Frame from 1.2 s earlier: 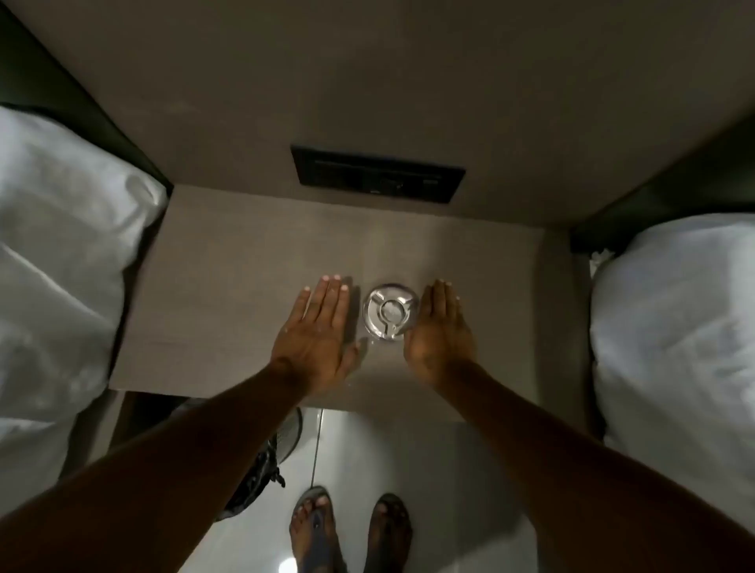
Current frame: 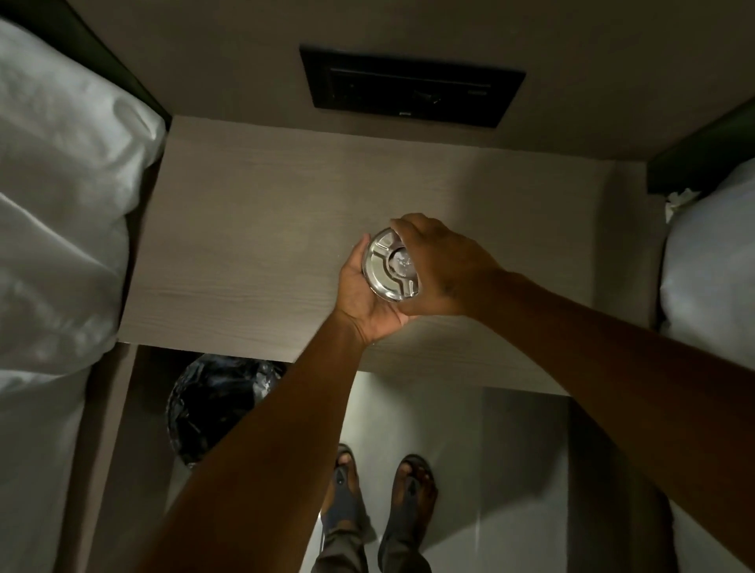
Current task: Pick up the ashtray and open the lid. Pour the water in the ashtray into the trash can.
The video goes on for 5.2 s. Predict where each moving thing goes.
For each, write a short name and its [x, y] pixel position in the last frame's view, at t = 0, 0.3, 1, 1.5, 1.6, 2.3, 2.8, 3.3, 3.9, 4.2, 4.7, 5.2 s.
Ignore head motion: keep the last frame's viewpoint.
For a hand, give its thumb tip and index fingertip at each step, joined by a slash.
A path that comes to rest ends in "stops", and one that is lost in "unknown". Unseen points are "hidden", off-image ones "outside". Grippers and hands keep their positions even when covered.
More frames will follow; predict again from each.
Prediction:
steel ashtray lid with center hole: [396, 263] [399, 281] [390, 279] [378, 284] [374, 274] [388, 256] [380, 259] stops
round steel ashtray bowl: [395, 267] [397, 285] [389, 281] [378, 287] [373, 283] [324, 310] [298, 316] [199, 421] [246, 380] [256, 380] [245, 393] [261, 312]
left hand: [375, 235]/[423, 247] [396, 249]/[435, 269] [380, 242]/[427, 263] [377, 252]/[415, 272] [372, 249]/[414, 269] [313, 276]/[364, 296] [271, 280]/[335, 291] [181, 394]/[230, 383] [280, 367]/[235, 377] [287, 368]/[255, 383] [255, 374]/[249, 381] [208, 287]/[292, 288]
right hand: [395, 308]/[393, 219] [402, 324]/[392, 237] [396, 325]/[376, 234] [383, 329]/[365, 238] [378, 323]/[364, 230] [376, 291]/[392, 221] [394, 303]/[450, 246] [397, 300]/[449, 243] [399, 298]/[450, 242] [398, 298]/[450, 242] [395, 301]/[448, 243] [367, 306]/[367, 227]

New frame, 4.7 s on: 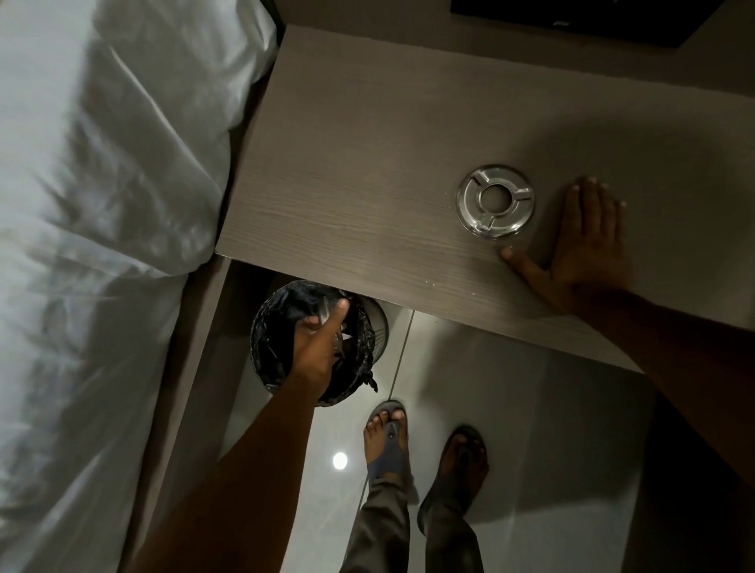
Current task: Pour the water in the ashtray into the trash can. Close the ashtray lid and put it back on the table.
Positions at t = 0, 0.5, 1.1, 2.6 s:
steel ashtray lid with center hole: [495, 201] [495, 201] [513, 178] [486, 204]
round steel ashtray bowl: [329, 324] [368, 236] [432, 212] [482, 209]
left hand: [343, 306]/[331, 315] [321, 199]/[397, 218] [403, 173]/[471, 196] [469, 182]/[523, 187]
right hand: [507, 249]/[581, 191] [474, 251]/[487, 161] [498, 231]/[513, 140] [477, 251]/[498, 172]

